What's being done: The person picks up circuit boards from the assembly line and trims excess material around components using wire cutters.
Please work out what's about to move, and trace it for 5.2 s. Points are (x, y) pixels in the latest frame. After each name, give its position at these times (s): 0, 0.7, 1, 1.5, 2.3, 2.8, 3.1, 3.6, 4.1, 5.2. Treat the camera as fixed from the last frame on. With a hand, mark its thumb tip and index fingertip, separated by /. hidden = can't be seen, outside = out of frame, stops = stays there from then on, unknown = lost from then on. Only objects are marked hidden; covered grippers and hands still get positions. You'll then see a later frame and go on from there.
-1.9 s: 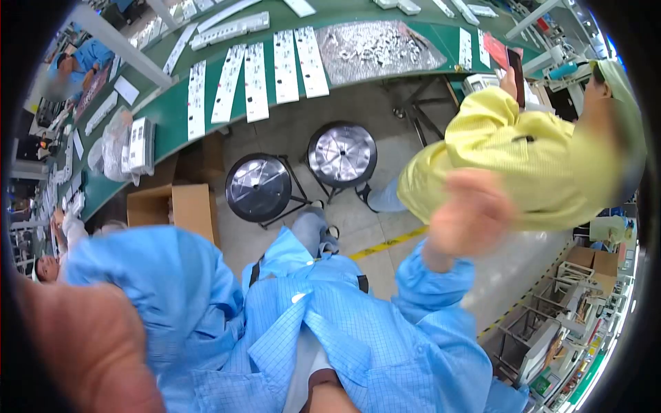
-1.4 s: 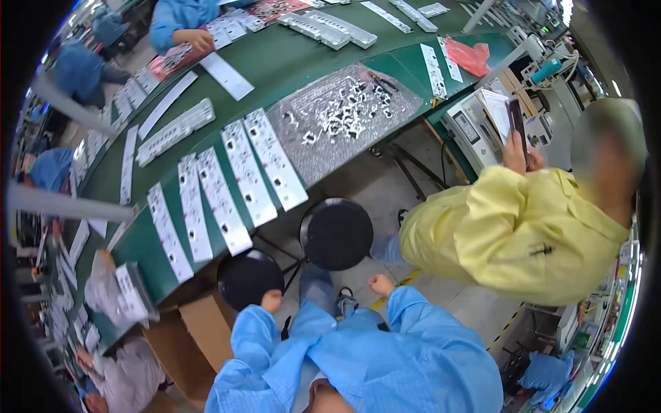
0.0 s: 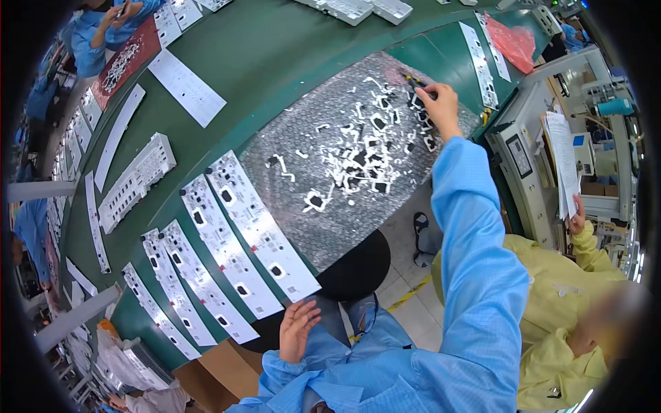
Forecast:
long white circuit board: (187, 88) (187, 88) (187, 88) (187, 88) (179, 79) (182, 89) (207, 70) (279, 127) (183, 150) (187, 207)
wire cutters with dark green and yellow handles: (417, 84) (464, 82) (480, 112) (490, 73) (494, 113) (490, 107) (478, 106) (444, 73) (425, 57) (299, 176)
bubble wrap sheet with trimmed scraps: (351, 160) (351, 160) (351, 160) (351, 160) (351, 160) (351, 160) (351, 160) (351, 160) (352, 155) (347, 138)
small black masking patch: hidden hidden hidden hidden hidden (181, 104) (201, 86) (262, 151) (189, 215) (245, 271)
left hand: (304, 317)/(303, 301) (280, 310)/(290, 308) (275, 309)/(286, 305) (224, 271)/(245, 283) (180, 83)/(191, 81) (179, 111)/(193, 92) (198, 95)/(222, 68) (260, 189)/(292, 142) (189, 240)/(199, 198) (270, 286)/(247, 240)
right hand: (419, 91)/(427, 90) (471, 86)/(459, 83) (491, 105)/(479, 101) (503, 82)/(488, 76) (508, 113)/(498, 113) (501, 106)/(491, 106) (488, 100)/(474, 96) (431, 85)/(432, 83) (415, 73)/(416, 71) (316, 185)/(317, 176)

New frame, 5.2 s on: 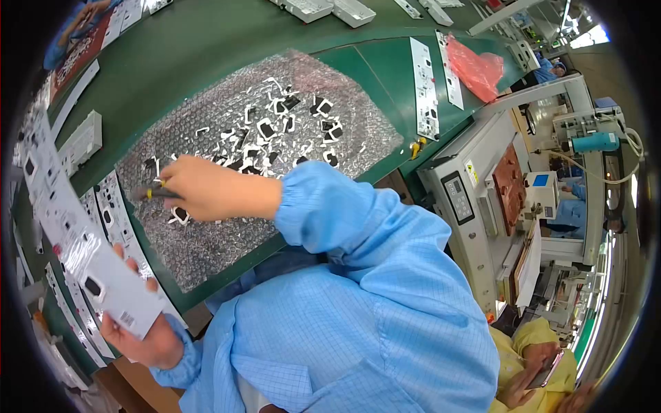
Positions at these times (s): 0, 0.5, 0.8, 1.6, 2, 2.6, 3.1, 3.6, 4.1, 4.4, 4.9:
long white circuit board: (57, 212) (145, 97) (111, 126) (124, 161) (150, 175) (150, 175) (150, 175) (154, 167) (138, 160) (88, 186) (103, 190)
wire cutters with dark green and yellow handles: (157, 193) (340, 67) (398, 75) (378, 86) (378, 86) (378, 86) (378, 86) (384, 78) (391, 70) (346, 74) (249, 187)
small black masking patch: (93, 287) (156, 201) (122, 194) (136, 218) (159, 223) (159, 223) (159, 223) (155, 226) (151, 230) (115, 250) (138, 217)
left hand: (108, 308)/(100, 256) (155, 232)/(158, 179) (122, 215)/(124, 176) (132, 230)/(137, 201) (169, 266)/(175, 250) (268, 232)/(293, 228) (255, 183)/(262, 196) (162, 180)/(138, 188) (133, 171)/(127, 174) (84, 198)/(85, 172) (94, 197)/(102, 166)
right hand: (172, 206)/(178, 195) (323, 81)/(311, 77) (383, 89)/(384, 82) (377, 106)/(387, 104) (325, 221)/(314, 204) (303, 251)/(289, 241) (375, 85)/(389, 74) (392, 71)/(391, 65) (396, 53)/(373, 47) (349, 74)/(324, 71) (253, 204)/(234, 203)

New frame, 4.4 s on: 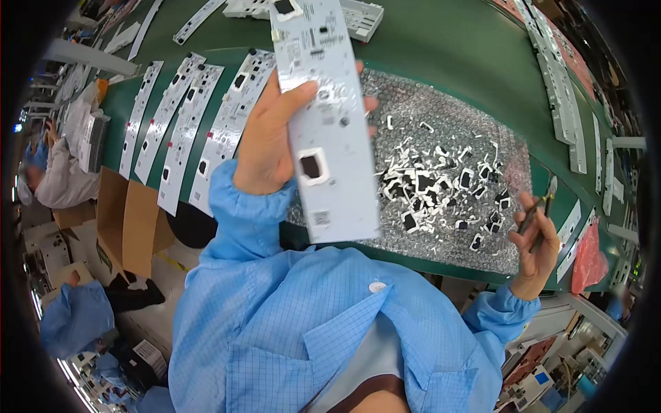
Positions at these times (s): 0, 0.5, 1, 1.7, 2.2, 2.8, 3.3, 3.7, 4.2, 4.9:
long white circuit board: (320, 72) (325, 89) (292, 150) (313, 149) (315, 167) (286, 166) (310, 154) (339, 116) (373, 132) (392, 152)
wire cutters with dark green and yellow handles: (542, 210) (446, 230) (397, 221) (380, 226) (378, 233) (377, 228) (379, 238) (432, 225) (392, 212) (422, 188)
small black masking patch: (311, 166) (359, 163) (370, 180) (374, 185) (379, 194) (369, 199) (383, 206) (378, 194) (388, 201) (399, 209)
left hand: (317, 83)/(328, 57) (319, 90)/(345, 70) (317, 175)/(306, 103) (344, 182)/(338, 116) (365, 195)/(346, 124) (336, 202)/(313, 116) (358, 197)/(343, 117) (347, 124)/(363, 105) (382, 124)/(393, 135) (398, 136)/(419, 153)
right hand: (545, 213)/(535, 192) (441, 247)/(432, 233) (417, 264)/(399, 216) (395, 275)/(389, 225) (395, 273)/(395, 246) (395, 270)/(393, 235) (393, 281)/(395, 258) (432, 258)/(425, 245) (392, 230)/(394, 212) (410, 212)/(417, 204)

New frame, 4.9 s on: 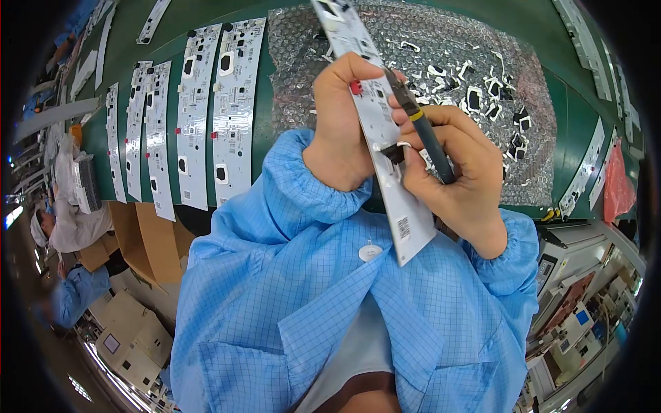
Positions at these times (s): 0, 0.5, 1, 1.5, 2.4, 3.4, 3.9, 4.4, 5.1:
long white circuit board: (367, 83) (351, 80) (256, 66) (170, 150) (239, 243) (311, 282) (341, 282) (253, 150) (252, 149)
wire cutters with dark green and yellow handles: (418, 119) (506, 67) (442, 122) (399, 166) (384, 199) (381, 194) (378, 186) (417, 127) (408, 119)
small black masking patch: (393, 153) (469, 79) hidden hidden hidden hidden hidden hidden hidden
left hand: (365, 60)/(401, 75) (348, 69)/(389, 76) (248, 75)/(285, 33) (240, 168)/(192, 57) (353, 261)/(241, 140) (411, 248)/(297, 187) (436, 260)/(394, 223) (340, 215)/(292, 82) (342, 226)/(309, 81)
right hand: (408, 154)/(414, 142) (483, 94)/(490, 88) (452, 145)/(449, 125) (416, 204)/(405, 171) (407, 228)/(406, 202) (410, 237)/(403, 206) (402, 229)/(395, 201) (391, 174)/(392, 152) (382, 166)/(386, 157)

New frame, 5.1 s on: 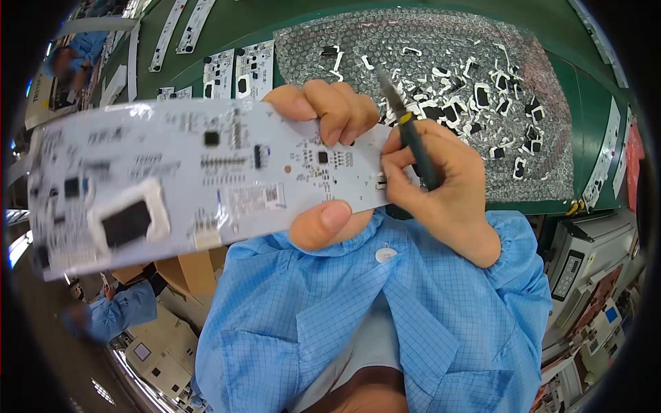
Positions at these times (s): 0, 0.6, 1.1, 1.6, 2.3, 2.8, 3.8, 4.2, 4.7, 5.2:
long white circuit board: (253, 167) (249, 134) (251, 126) (253, 124) (280, 65) (300, 66) (307, 64) (219, 132) (229, 268) (228, 273)
wire cutters with dark green and yellow handles: (407, 124) (410, 125) (419, 114) (411, 114) (419, 137) (416, 150) (457, 104) (462, 128) (405, 156) (401, 170)
left hand: (334, 228)/(295, 106) (329, 205)/(299, 84) (325, 187)/(298, 85) (334, 172)/(297, 73) (263, 75)/(303, 38) (289, 71)/(323, 46) (298, 79)/(337, 38) (270, 156)/(223, 62) (334, 254)/(188, 195) (343, 265)/(194, 207)
right hand: (388, 172)/(390, 163) (390, 177)/(389, 164) (399, 166)/(398, 158) (391, 159)/(393, 153) (455, 153)/(430, 131) (434, 173)/(430, 145) (446, 150)/(447, 144) (457, 155)/(445, 132) (438, 203)/(413, 158) (425, 207)/(417, 184)

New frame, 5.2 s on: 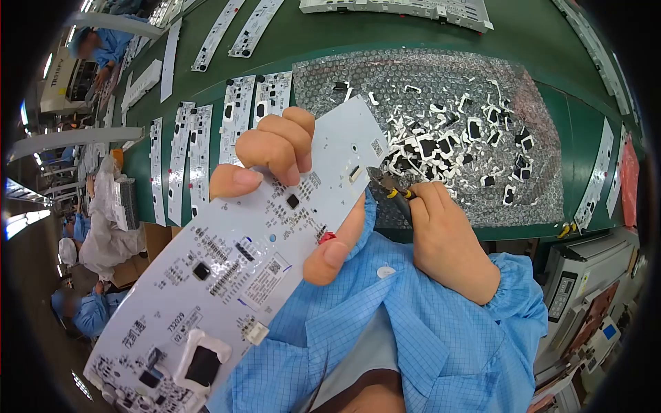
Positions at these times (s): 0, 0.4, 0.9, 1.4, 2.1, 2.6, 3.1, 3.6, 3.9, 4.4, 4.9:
long white circuit board: (258, 243) (255, 218) (358, 149) (417, 167) (415, 146) (342, 89) (365, 100) (340, 130) (377, 140) (393, 152) (395, 154)
wire cutters with dark green and yellow handles: (398, 193) (472, 146) (487, 141) (572, 119) (562, 113) (489, 154) (443, 160) (484, 186) (448, 194) (435, 204) (429, 211)
left hand: (345, 252)/(248, 185) (314, 240)/(226, 169) (399, 221)/(340, 95) (329, 172)/(411, 170) (325, 168)/(408, 151) (308, 106)/(366, 80) (329, 100)/(378, 83) (307, 137)/(355, 119) (327, 133)/(390, 129) (359, 144)/(407, 140) (363, 146)/(411, 137)
right hand: (417, 226)/(411, 206) (448, 163)/(434, 140) (511, 113)/(492, 94) (546, 130)/(540, 110) (549, 127)/(531, 95) (474, 200)/(458, 165) (479, 168)/(456, 148) (456, 218)/(450, 187) (447, 210)/(434, 184) (453, 222)/(446, 202) (446, 227)/(447, 207)

